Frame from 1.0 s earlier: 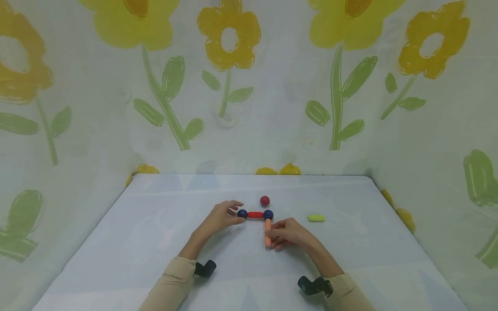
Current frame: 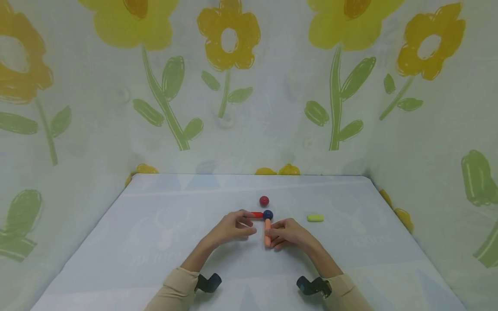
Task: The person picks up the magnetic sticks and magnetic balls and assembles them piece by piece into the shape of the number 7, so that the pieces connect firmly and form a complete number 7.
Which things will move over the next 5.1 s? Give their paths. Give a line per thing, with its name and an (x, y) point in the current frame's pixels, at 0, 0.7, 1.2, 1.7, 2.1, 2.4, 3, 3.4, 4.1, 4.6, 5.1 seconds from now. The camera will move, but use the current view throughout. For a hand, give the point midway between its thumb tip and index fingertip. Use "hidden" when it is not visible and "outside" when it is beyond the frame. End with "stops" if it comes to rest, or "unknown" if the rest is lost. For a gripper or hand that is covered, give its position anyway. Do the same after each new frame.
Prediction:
left hand: (254, 226) (260, 227) (264, 227) stops
right hand: (265, 232) (265, 232) (264, 232) (265, 231) (266, 230) (266, 229) (268, 230) (281, 225) (306, 215) (312, 217) (312, 219)

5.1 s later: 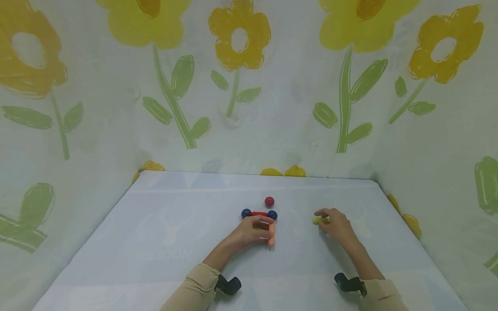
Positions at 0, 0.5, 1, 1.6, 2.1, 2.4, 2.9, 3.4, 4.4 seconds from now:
yellow-green magnetic stick: (321, 220) (320, 220) (320, 221) (319, 221) (313, 223) (308, 226) (303, 230) (298, 236) (288, 247)
right hand: (318, 221) (318, 222) (318, 223) (317, 223) (310, 225) (306, 226) (301, 231) (295, 236) (284, 248)

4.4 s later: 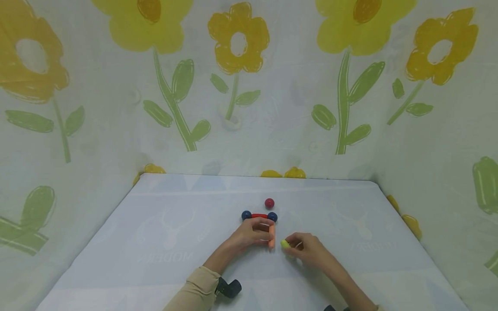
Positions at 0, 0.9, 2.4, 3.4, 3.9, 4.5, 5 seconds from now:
yellow-green magnetic stick: (288, 248) (281, 257) (276, 259) stops
right hand: (284, 249) (277, 258) (272, 258) (273, 260) (269, 261) stops

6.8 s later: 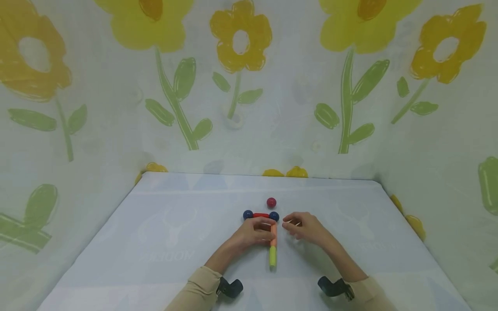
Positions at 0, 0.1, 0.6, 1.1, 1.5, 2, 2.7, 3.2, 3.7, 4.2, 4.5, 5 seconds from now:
red magnetic ball: (272, 203) (272, 203) (272, 203) (272, 203) (272, 203) (271, 202) (273, 204) (276, 205) (279, 209) (283, 213) (283, 219) (283, 228)
right hand: (282, 226) (282, 223) (280, 208) (277, 203) (271, 204) (267, 204) (268, 206) (271, 206) (275, 209) (279, 215) (280, 221) (279, 230)

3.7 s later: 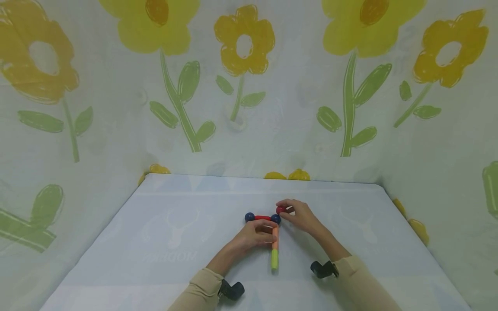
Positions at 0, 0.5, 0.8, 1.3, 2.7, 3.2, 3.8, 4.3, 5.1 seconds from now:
red magnetic ball: (281, 211) (285, 216) (285, 222) (285, 230) (284, 257) (284, 261) (283, 272) (278, 277) (275, 275)
right hand: (277, 211) (281, 217) (282, 223) (281, 233) (279, 258) (280, 264) (279, 274) (275, 280) (271, 276)

